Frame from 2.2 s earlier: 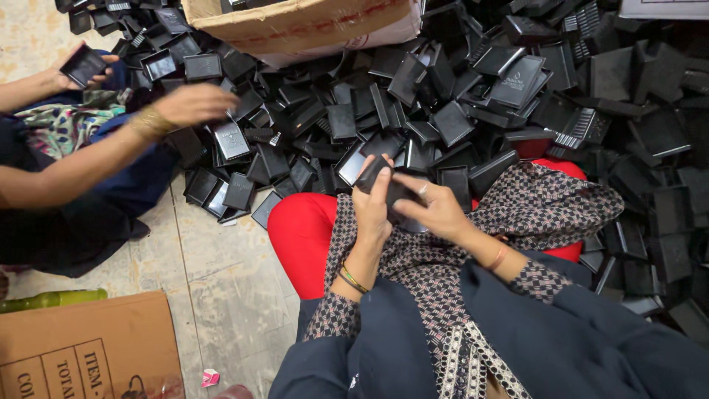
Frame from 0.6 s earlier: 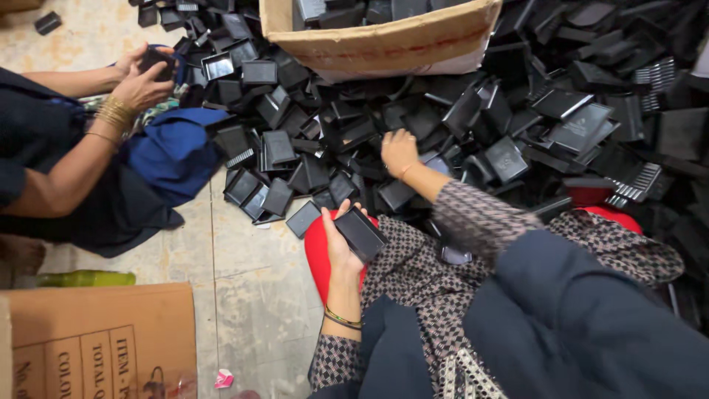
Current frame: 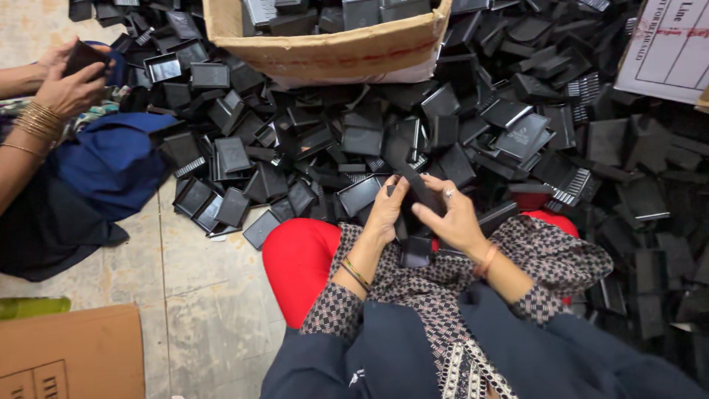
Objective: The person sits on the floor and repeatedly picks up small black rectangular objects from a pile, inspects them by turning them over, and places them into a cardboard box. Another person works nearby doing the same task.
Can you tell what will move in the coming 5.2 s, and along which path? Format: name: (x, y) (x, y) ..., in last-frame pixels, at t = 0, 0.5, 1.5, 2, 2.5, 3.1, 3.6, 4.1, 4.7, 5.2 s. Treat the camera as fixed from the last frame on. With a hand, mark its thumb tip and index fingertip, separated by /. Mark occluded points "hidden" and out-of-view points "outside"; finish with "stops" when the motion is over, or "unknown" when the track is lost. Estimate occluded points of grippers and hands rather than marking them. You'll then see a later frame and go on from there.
black plastic case base: (398, 217) (386, 222) (389, 226) (402, 210) (342, 210) (330, 226) (341, 233) (386, 223) (371, 212) (379, 214)
black ribbed case lid: (421, 190) (411, 194) (407, 199) (425, 192) hidden hidden hidden hidden hidden hidden
black ribbed case lid: hidden hidden hidden hidden hidden (365, 147) (359, 150) (395, 183) (378, 204) (385, 209)
left hand: (402, 180)/(408, 174) (388, 188)/(394, 176) (389, 185)/(398, 180) (406, 204)/(401, 191) (303, 178)/(327, 173) (302, 200)/(314, 202) (319, 205)/(329, 208) (383, 184)/(388, 181) (333, 177)/(361, 171) (336, 174)/(368, 175)
right hand: (419, 206)/(425, 183) (417, 202)/(415, 178) (418, 231)/(425, 191) (437, 206)/(438, 178) (416, 25)/(431, 19) (391, 199)/(384, 185) (354, 171)/(350, 166) (401, 213)/(415, 169) (380, 224)/(381, 199) (388, 239)/(391, 198)

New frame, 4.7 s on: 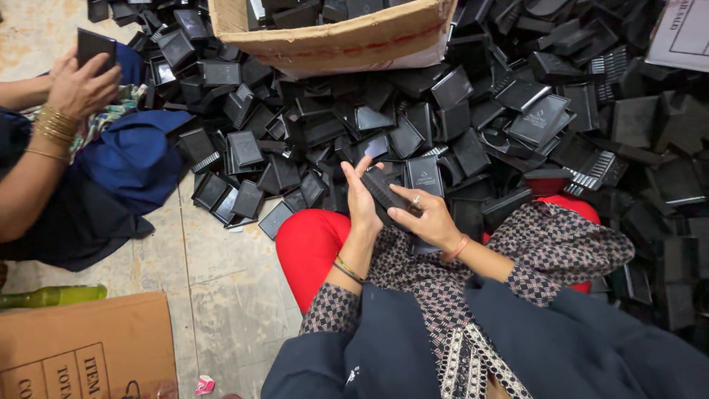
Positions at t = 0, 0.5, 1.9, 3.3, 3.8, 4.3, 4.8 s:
black plastic case base: hidden hidden hidden (378, 225) (388, 206) (404, 206) hidden
left hand: (344, 167)/(372, 160) (347, 164)/(380, 164) (298, 157)/(325, 140) (378, 189)/(385, 185) (360, 167)/(392, 162) (364, 162)/(394, 177) (321, 162)/(345, 153)
right hand: (392, 213)/(392, 188) (399, 228)/(401, 187) (406, 46)/(413, 38) (428, 168)/(424, 172) (404, 202)/(409, 171) (412, 221)/(415, 193) unknown

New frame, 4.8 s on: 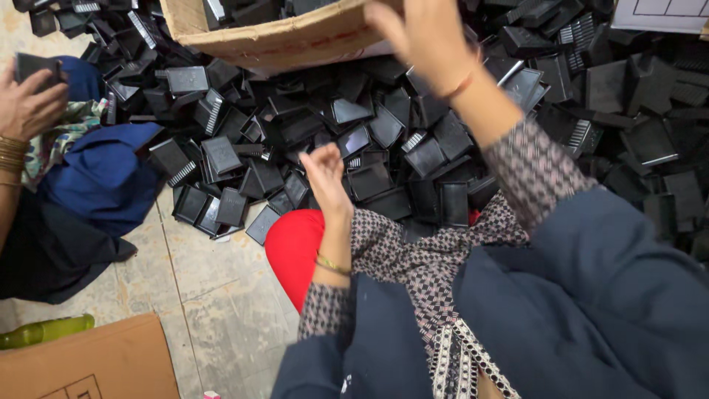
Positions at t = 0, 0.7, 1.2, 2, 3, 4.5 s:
black plastic case base: hidden (388, 199) (386, 232) (350, 218) (387, 210) hidden
left hand: (302, 160)/(326, 148) (379, 184)/(392, 165) (379, 194)/(386, 192) (321, 184)/(337, 182) (377, 159)/(389, 163) (294, 156)/(311, 138)

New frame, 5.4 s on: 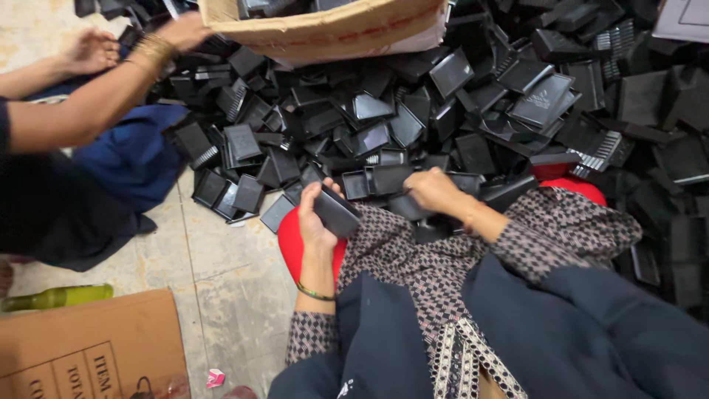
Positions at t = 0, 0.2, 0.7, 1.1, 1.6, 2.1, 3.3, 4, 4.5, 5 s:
black plastic case base: (335, 211) (390, 215) (389, 186) (397, 187) (392, 180) hidden hidden hidden hidden hidden
black ribbed case lid: (410, 205) (408, 167) (412, 176) (408, 180) (396, 173) hidden hidden hidden hidden hidden
black plastic case base: hidden hidden hidden hidden hidden hidden (358, 215) (388, 188) (399, 186) hidden
left hand: (322, 188)/(320, 181) (378, 174)/(388, 176) (356, 157)/(385, 143) (374, 157)/(387, 142) (392, 165)/(380, 134) (325, 166)/(327, 154) (352, 179)/(352, 174) (359, 147)/(393, 143) (353, 155)/(382, 155) (290, 159)/(313, 141)
right hand: (411, 191)/(409, 187) (427, 167)/(427, 163) (409, 197)/(410, 165) (407, 200)/(407, 168) (415, 186)/(410, 163) unknown

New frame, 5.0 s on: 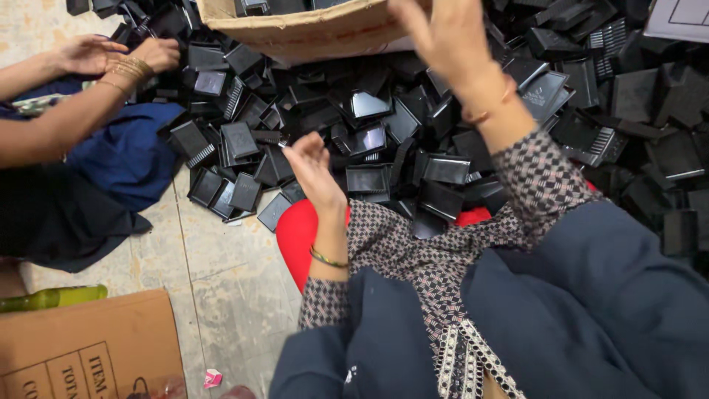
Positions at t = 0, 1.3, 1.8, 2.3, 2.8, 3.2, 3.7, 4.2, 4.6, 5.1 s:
black plastic case base: hidden (394, 205) (383, 189) (388, 186) hidden hidden hidden hidden hidden hidden
black ribbed case lid: hidden (404, 164) (395, 182) (391, 178) hidden hidden hidden hidden hidden hidden
black plastic case base: hidden hidden hidden hidden hidden (408, 133) (358, 199) (405, 202) (389, 187) (388, 191)
black ribbed case lid: hidden hidden hidden hidden hidden hidden hidden (417, 163) (397, 177) (390, 182)
left hand: (288, 156)/(311, 138) (388, 165)/(394, 162) (339, 157)/(373, 145) (386, 162)/(376, 141) (329, 160)/(331, 151) (366, 166)/(374, 166) (341, 176)/(339, 178) (406, 156)/(413, 157) (353, 153)/(380, 143) (349, 152)/(372, 167)

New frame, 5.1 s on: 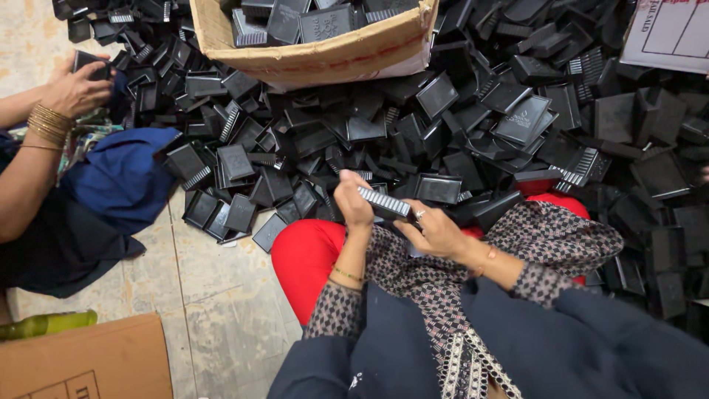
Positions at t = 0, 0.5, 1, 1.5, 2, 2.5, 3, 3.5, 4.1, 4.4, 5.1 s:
black plastic case base: hidden hidden (385, 211) (367, 235) (386, 211) (388, 194) (380, 194) hidden hidden hidden hidden
black ribbed case lid: hidden hidden hidden (404, 169) (404, 185) (389, 187) (384, 180) hidden hidden hidden hidden
left hand: (344, 174)/(367, 188) (314, 196)/(335, 190) (367, 188)/(361, 180) (354, 202)/(358, 201) (354, 176)/(377, 169) (388, 180)/(384, 165) (357, 180)/(355, 161) (311, 175)/(311, 162) (384, 216)/(385, 213) (370, 215)/(376, 214) (351, 182)/(363, 178)
right hand: (397, 225)/(396, 201) (384, 147)/(388, 145) (384, 205)/(383, 197) (412, 164)/(411, 154) (402, 208)/(403, 177) (401, 213)/(401, 184) (404, 197)/(397, 174) (408, 57)/(413, 48) (409, 220)/(401, 204) (410, 209)/(408, 198) (386, 218)/(388, 213)

